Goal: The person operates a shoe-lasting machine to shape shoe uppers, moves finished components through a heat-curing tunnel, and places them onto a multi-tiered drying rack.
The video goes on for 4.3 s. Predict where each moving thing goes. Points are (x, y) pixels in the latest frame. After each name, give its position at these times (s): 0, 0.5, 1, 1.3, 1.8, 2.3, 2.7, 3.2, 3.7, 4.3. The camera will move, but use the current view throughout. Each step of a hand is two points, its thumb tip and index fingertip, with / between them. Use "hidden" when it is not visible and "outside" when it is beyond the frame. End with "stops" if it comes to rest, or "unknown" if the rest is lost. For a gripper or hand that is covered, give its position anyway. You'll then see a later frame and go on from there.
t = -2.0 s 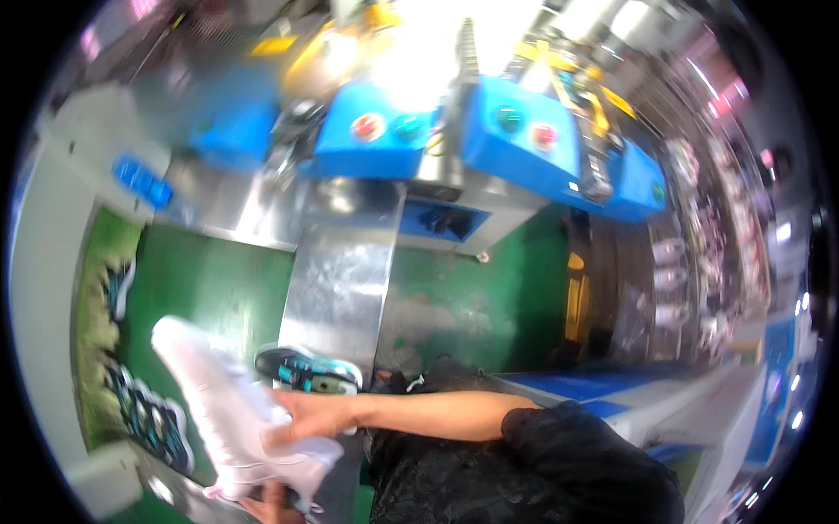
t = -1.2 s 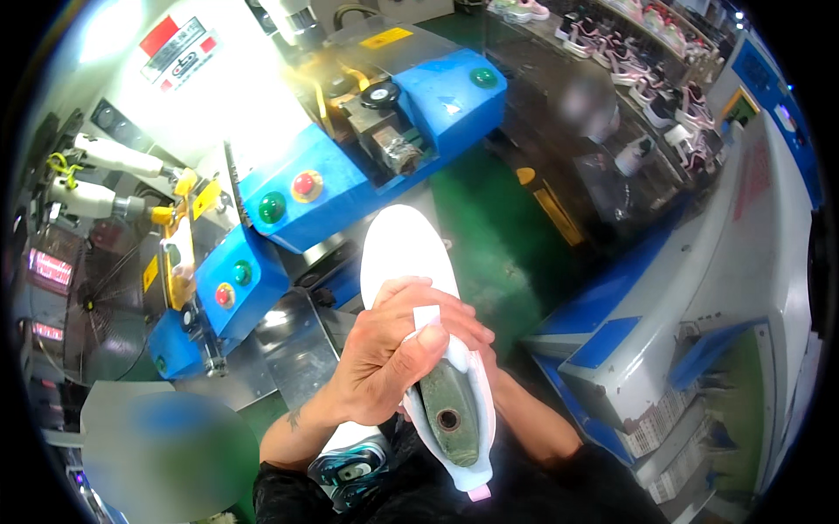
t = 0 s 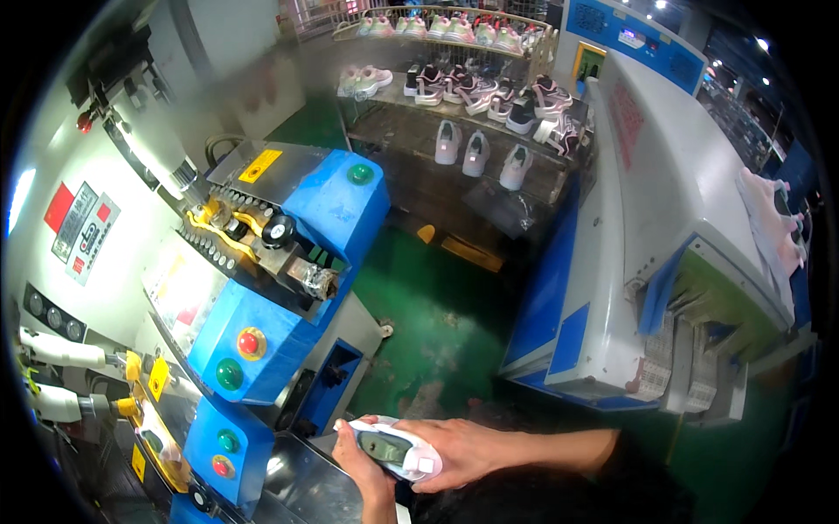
pale pink sneaker on green last: (391, 449) (410, 439) (363, 421) (363, 430) (365, 447) (366, 463) (376, 471) (372, 462) (403, 442) (659, 379)
pale pink sneaker on green last: (447, 141) (447, 141) (447, 141) (447, 141) (440, 145) (426, 213) (425, 283) (454, 316) (590, 390) (704, 389)
left hand: (333, 425)/(368, 424) (362, 409)/(384, 409) (350, 402)/(361, 407) (349, 363)/(360, 374) (344, 363)/(358, 374) (338, 433)/(356, 441) (341, 436)/(358, 444) (328, 424)/(348, 437) (349, 366)/(391, 410) (677, 326)/(666, 344)
right hand: (423, 485)/(399, 430) (392, 440)/(381, 404) (414, 241)/(417, 237) (433, 157)/(457, 149) (429, 162)/(447, 153) (426, 274)/(457, 239) (456, 358)/(487, 310) (492, 403)/(521, 364) (588, 472)/(623, 391) (686, 417)/(711, 405)

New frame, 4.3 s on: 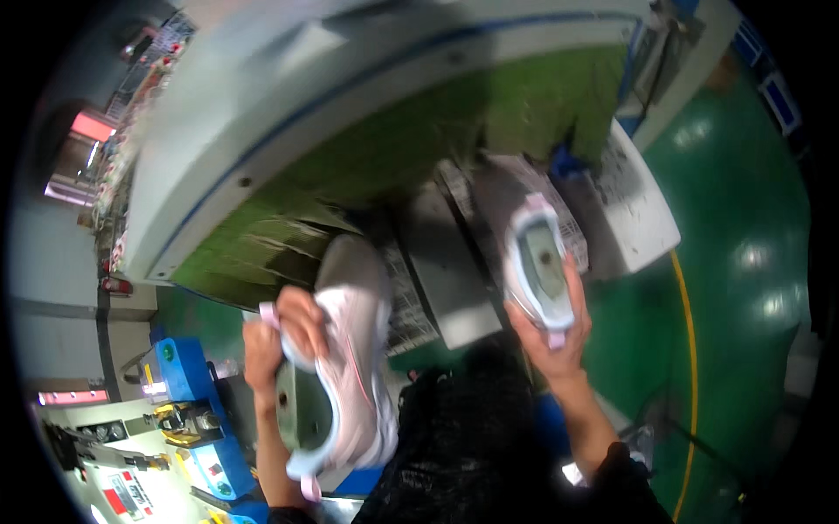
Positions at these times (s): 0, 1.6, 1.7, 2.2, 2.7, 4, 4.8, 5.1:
pale pink sneaker on green last: (338, 367) (349, 288) (350, 284) (376, 247) hidden hidden hidden hidden
pale pink sneaker on green last: (527, 249) (507, 237) (508, 231) (526, 202) hidden hidden hidden hidden
left hand: (274, 328)/(293, 344) (362, 326)/(311, 287) (362, 323)/(316, 287) (457, 430)/(460, 414) (414, 521)/(412, 517) (532, 491)/(562, 489) outside outside
right hand: (512, 315)/(563, 263) (493, 169)/(481, 170) (499, 165)/(487, 164) (403, 523)/(375, 523) outside outside outside outside/(289, 521)

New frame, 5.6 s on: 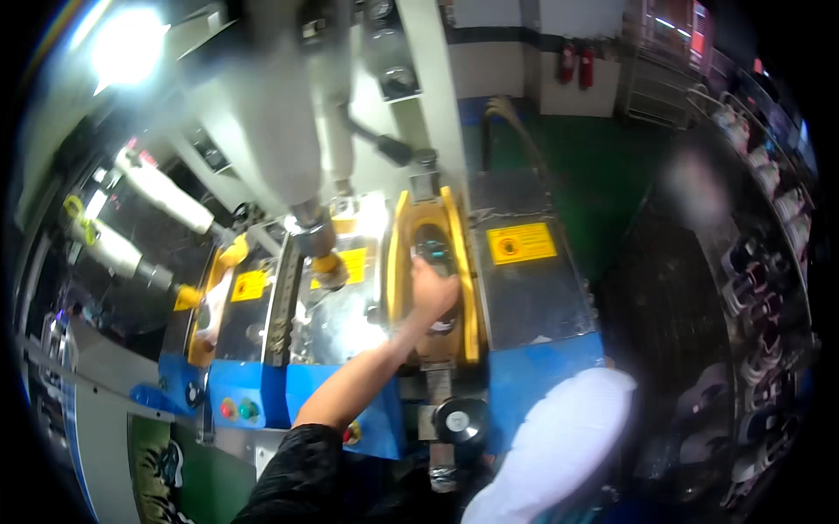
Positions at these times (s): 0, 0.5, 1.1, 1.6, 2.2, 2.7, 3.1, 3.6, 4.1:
black and teal sneaker: (557, 458) (485, 389) (417, 275) (318, 306) stops
black and teal sneaker: (434, 269) (363, 395) (300, 510) (311, 490) (285, 510) (265, 499) stops
black and teal sneaker: (170, 465) (170, 465) (170, 465) (170, 465) (170, 465) (170, 465) (178, 454) outside (205, 501)
left hand: (453, 274)/(422, 256) (341, 438)/(361, 382) outside (292, 509)/(296, 500) (282, 522)/(273, 520) (264, 505)/(256, 503) outside outside/(248, 519) (206, 519)/(204, 489)
right hand: (542, 504)/(566, 462) (536, 411)/(543, 388) (429, 262)/(456, 230) (309, 368)/(313, 324) (282, 507)/(276, 499) (243, 499)/(239, 486) (182, 456)/(171, 446) outside/(201, 515) outside/(221, 493)

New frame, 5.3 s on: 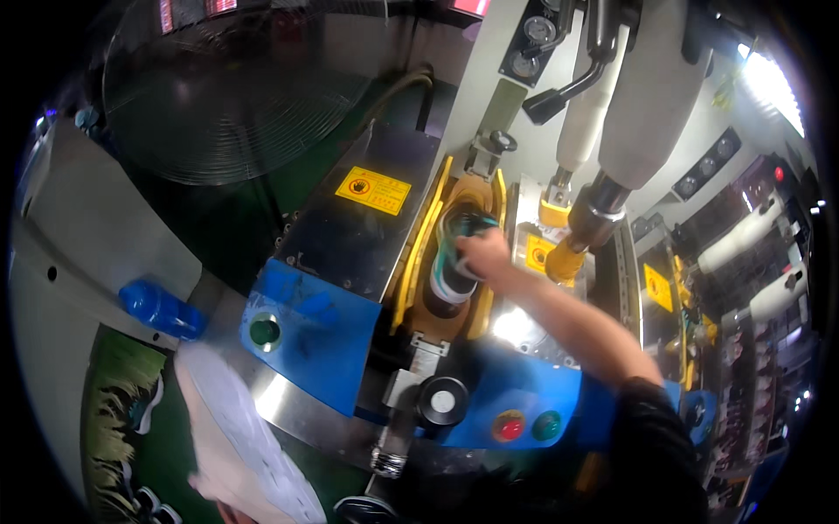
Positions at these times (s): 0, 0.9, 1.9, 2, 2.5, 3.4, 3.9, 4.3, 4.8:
black and teal sneaker: (458, 255) (439, 249) (439, 249) (439, 249) (439, 249) hidden hidden hidden hidden
pale pink sneaker on green last: (243, 445) (390, 500) (415, 479) (439, 498) outside outside (659, 518) (723, 480) (688, 506)
left hand: (260, 503)/(239, 488) (345, 480)/(321, 466) (420, 490)/(381, 475) (419, 504)/(384, 487) outside (571, 491)/(572, 503) (630, 472)/(625, 490) (709, 456)/(696, 465) outside/(671, 520)
right hand: (460, 239)/(479, 241) (345, 443)/(301, 402) (516, 466)/(528, 431) (520, 508)/(526, 471) (591, 519)/outside (616, 496)/(611, 491) (635, 475)/(627, 473) (674, 505)/(689, 476) (655, 505)/(651, 523)

